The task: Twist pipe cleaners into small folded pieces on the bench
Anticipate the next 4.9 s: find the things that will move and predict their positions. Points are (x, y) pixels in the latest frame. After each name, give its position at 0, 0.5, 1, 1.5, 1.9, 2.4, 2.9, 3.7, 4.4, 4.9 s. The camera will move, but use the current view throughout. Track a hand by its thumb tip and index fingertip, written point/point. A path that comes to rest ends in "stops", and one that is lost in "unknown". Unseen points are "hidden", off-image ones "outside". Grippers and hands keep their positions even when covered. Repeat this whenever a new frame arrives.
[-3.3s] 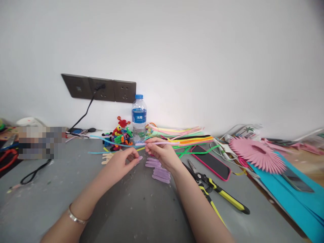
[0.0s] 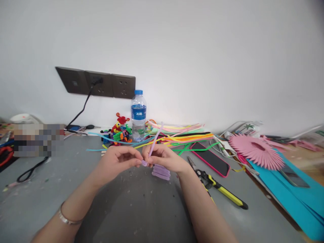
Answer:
long purple pipe cleaner: (153, 143) (156, 142) (158, 147) (153, 148) (154, 143) (158, 148) (150, 166) (149, 150) (148, 143) (150, 142)
left hand: (142, 161)/(142, 163) (140, 164)/(139, 158) (140, 150)/(138, 155) (145, 173)/(140, 176) (141, 155)/(139, 158) (140, 150)/(137, 154) (137, 146)/(135, 148) (147, 168)/(141, 172) (140, 155)/(141, 159) (138, 150)/(137, 154)
right hand: (148, 161)/(147, 163) (147, 149)/(148, 149) (141, 154)/(141, 154) (146, 167)/(145, 165) (143, 151)/(148, 148) (142, 149)/(151, 150) (140, 149)/(139, 158) (146, 166)/(143, 162) (141, 152)/(143, 152) (142, 148)/(144, 148)

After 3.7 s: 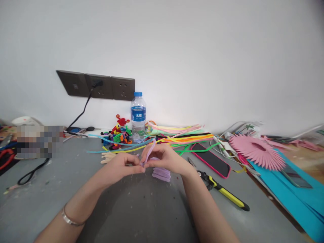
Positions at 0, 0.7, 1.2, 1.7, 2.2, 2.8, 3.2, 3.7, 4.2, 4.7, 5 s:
long purple pipe cleaner: (149, 152) (148, 145) (150, 143) (150, 156) (149, 149) (148, 167) (147, 154) (146, 147) (142, 153) (148, 164) (146, 164)
left hand: (147, 169)/(142, 174) (141, 156)/(141, 160) (138, 151)/(137, 155) (137, 148)/(139, 150) (142, 152)/(141, 158) (150, 179)/(150, 183) (146, 162)/(145, 167) (141, 148)/(142, 151) (138, 147)/(139, 148) (150, 164)/(147, 170) (149, 165)/(148, 170)
right hand: (146, 168)/(143, 164) (141, 153)/(143, 154) (141, 149)/(144, 150) (140, 153)/(140, 156) (142, 156)/(145, 157) (148, 174)/(147, 171) (143, 158)/(145, 160) (143, 147)/(146, 151) (143, 152)/(138, 155) (147, 158)/(148, 159) (146, 159)/(147, 159)

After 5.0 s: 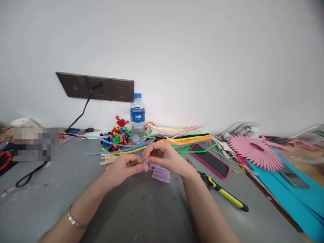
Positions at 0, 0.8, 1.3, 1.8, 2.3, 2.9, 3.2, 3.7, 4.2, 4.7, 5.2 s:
long purple pipe cleaner: (146, 165) (142, 157) (145, 165) (136, 150) (136, 152) (138, 155) (137, 155) (137, 154) (137, 151) (146, 147) (145, 150)
small folded purple pipe cleaner piece: (139, 168) (139, 168) (139, 168) (139, 168) (139, 168) (139, 168) (139, 168) (139, 168) (139, 168) (138, 161) (138, 154)
left hand: (148, 167)/(147, 171) (142, 160)/(140, 173) (146, 167)/(136, 181) (137, 153)/(131, 165) (136, 155)/(133, 165) (136, 156)/(135, 171) (135, 156)/(136, 170) (135, 155)/(135, 170) (135, 151)/(133, 165) (144, 165)/(135, 168) (141, 153)/(139, 157)
right hand: (146, 161)/(146, 161) (142, 155)/(144, 156) (144, 162)/(146, 164) (140, 150)/(135, 150) (138, 154)/(134, 153) (140, 159)/(139, 156) (138, 158)/(138, 156) (138, 156)/(138, 158) (139, 154)/(139, 143) (149, 145)/(150, 147) (146, 147)/(145, 147)

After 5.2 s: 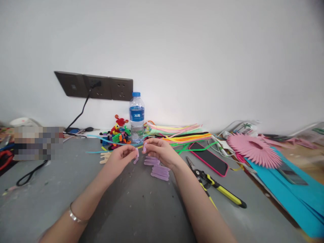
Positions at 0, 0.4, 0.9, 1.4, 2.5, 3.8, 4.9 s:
long purple pipe cleaner: (144, 149) (142, 155) (136, 161) (130, 171) stops
small folded purple pipe cleaner piece: (137, 153) (138, 154) (128, 166) (126, 170) stops
yellow pipe cleaner: (131, 150) (131, 150) (131, 150) (134, 149) (133, 133) (144, 138) (144, 155)
left hand: (140, 152)/(138, 156) (141, 152)/(140, 156) (133, 164)/(129, 164) (125, 150)/(126, 148) (119, 139)/(122, 139) (126, 151)/(126, 149) (152, 164)/(149, 170)
right hand: (145, 146)/(144, 146) (141, 152)/(139, 150) (135, 161)/(137, 158) (146, 143)/(143, 144) (157, 134)/(154, 133) (154, 139)/(154, 144) (143, 143)/(147, 145)

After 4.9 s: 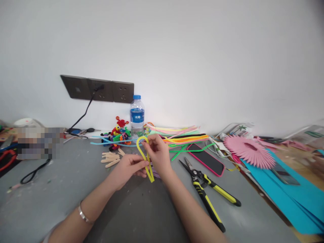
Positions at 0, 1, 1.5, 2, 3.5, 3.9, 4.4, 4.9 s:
yellow pipe cleaner: (144, 154) (146, 149) (144, 149) (144, 151) (141, 140) (135, 135) (133, 136) (142, 147)
yellow and black pliers: (200, 180) (200, 180) (200, 180) (200, 180) (200, 180) (200, 183) (218, 200) (166, 185)
left hand: (151, 163)/(149, 169) (144, 160)/(145, 161) (145, 165)/(141, 166) (143, 166)/(142, 160) (131, 150)/(131, 151) (135, 152)/(133, 150) (130, 147)/(129, 146) (134, 160)/(136, 159)
right hand: (143, 143)/(147, 145) (143, 150)/(145, 151) (141, 147)/(144, 148) (142, 148)/(143, 154) (211, 118)/(195, 130) (200, 199)/(206, 178) (213, 209)/(208, 201) (171, 185)/(155, 194)

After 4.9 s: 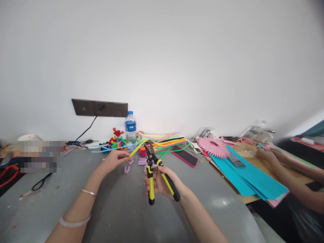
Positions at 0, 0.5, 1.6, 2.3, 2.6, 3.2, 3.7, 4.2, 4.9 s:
yellow pipe cleaner: (138, 148) (138, 150) (128, 140) (124, 140) (118, 138) (135, 138) (141, 144) (140, 166) (131, 181)
yellow and black pliers: (154, 167) (156, 164) (188, 170) (180, 168) (181, 165) stops
left hand: (132, 158)/(133, 159) (133, 160)/(134, 161) (121, 147)/(119, 148) (114, 146)/(114, 147) (112, 145)/(111, 147) (133, 152)/(134, 155) (136, 155)/(136, 159) (134, 180)/(132, 177) (118, 194)/(118, 189)
right hand: (158, 167)/(148, 176) (158, 167)/(152, 173) (185, 175)/(188, 168) (175, 167)/(177, 158) (156, 151)/(154, 145) (131, 141)/(132, 144) (144, 138)/(140, 143) (147, 143)/(144, 136) (150, 137)/(148, 135)

